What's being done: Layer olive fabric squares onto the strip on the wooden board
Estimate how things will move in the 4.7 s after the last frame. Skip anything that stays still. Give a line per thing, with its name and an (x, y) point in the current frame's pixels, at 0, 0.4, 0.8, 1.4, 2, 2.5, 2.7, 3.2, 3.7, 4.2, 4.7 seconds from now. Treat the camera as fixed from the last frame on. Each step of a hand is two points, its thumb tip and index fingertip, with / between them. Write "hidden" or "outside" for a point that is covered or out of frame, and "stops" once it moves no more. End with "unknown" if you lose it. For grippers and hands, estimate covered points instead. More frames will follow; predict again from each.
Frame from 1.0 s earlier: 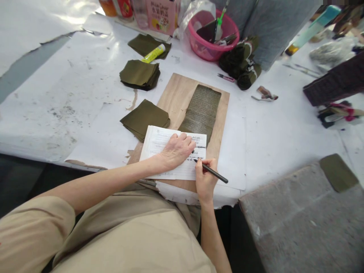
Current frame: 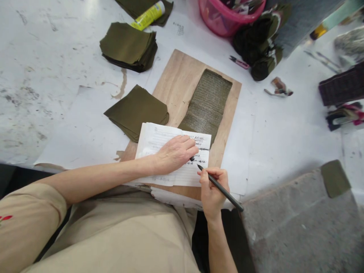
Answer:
black pen: (220, 187) (217, 184) stops

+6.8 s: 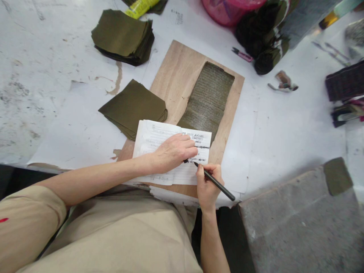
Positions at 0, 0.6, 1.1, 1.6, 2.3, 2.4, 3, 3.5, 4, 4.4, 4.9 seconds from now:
black pen: (214, 180) (214, 181) (215, 181) (215, 181) (208, 179) (208, 179) (204, 178) (208, 179) stops
small black pen cap: (186, 161) (186, 161) (186, 161) (186, 159) (184, 149) stops
left hand: (192, 153)/(190, 156) (191, 152)/(190, 156) (192, 153)/(190, 156) (189, 150)/(190, 157) (194, 146)/(200, 145) stops
right hand: (201, 166)/(203, 172) (200, 166)/(203, 171) (200, 166)/(203, 172) (200, 167)/(202, 170) (195, 169)/(198, 166) (195, 169)/(197, 167) (192, 170)/(193, 168) (196, 168)/(198, 169) stops

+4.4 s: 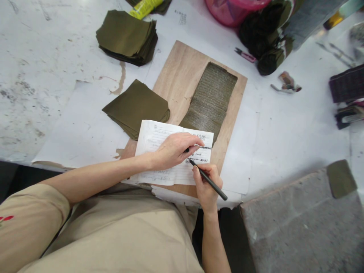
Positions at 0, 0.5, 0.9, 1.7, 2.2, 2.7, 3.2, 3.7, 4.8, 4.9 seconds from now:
black pen: (208, 179) (209, 179) (211, 180) (210, 179) (208, 178) (207, 178) (217, 181) (220, 182) (217, 182) (217, 182)
right hand: (196, 168)/(197, 170) (197, 168)/(199, 169) (199, 168)/(201, 170) (198, 168)/(200, 171) (195, 168)/(198, 169) (196, 168)/(197, 169) (204, 168)/(205, 171) (206, 169)/(206, 168) (203, 167)/(204, 172) (203, 167)/(204, 172)

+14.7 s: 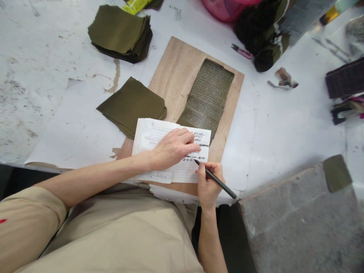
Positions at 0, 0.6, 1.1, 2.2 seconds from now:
left hand: (193, 148)/(196, 150) (193, 149)/(191, 156) stops

